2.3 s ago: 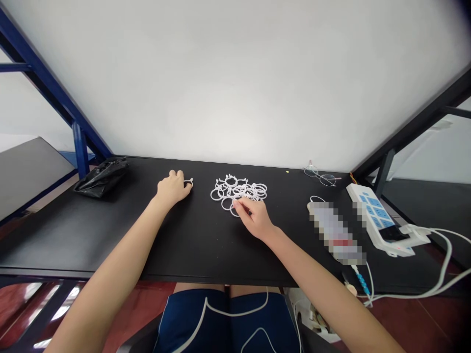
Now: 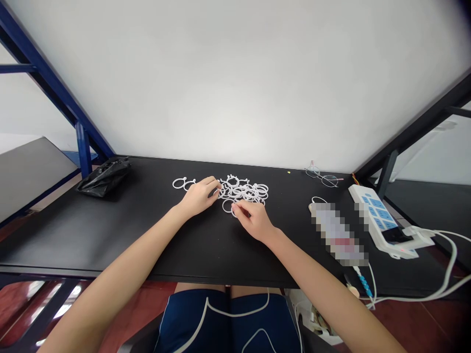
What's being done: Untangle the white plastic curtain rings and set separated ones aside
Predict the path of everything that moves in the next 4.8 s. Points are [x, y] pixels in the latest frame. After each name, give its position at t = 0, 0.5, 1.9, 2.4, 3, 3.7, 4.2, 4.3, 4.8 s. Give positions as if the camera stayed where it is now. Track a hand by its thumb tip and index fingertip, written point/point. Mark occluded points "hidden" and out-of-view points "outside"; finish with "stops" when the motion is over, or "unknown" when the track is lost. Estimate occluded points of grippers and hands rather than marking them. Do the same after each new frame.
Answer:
left hand: [218, 190]/[220, 191] [220, 190]/[224, 189] [227, 192]/[223, 189] [223, 193]/[221, 189] [225, 192]/[221, 187] [219, 180]/[214, 179] [220, 180]/[215, 177] [221, 181]/[217, 179] [223, 184]/[220, 182]
right hand: [234, 207]/[241, 218] [234, 207]/[240, 219] [243, 198]/[241, 200] [247, 195]/[245, 198] [240, 198]/[237, 198] [246, 192]/[247, 193] [245, 195]/[247, 186] stops

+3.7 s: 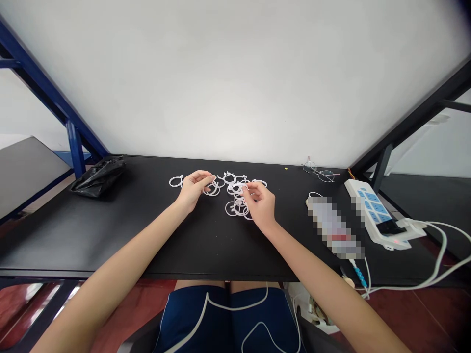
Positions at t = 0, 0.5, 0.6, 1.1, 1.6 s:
small bunch of white curtain rings: [211, 187] [212, 187] [213, 187] [219, 191] [226, 200]
left hand: [216, 177]/[211, 176] [216, 177]/[212, 175] [218, 178]/[213, 176] [220, 181]/[217, 179] [227, 191]/[222, 189]
right hand: [244, 189]/[244, 189] [243, 192]/[244, 183] [242, 192]/[243, 183] [242, 192]/[243, 183] [235, 197]/[233, 197]

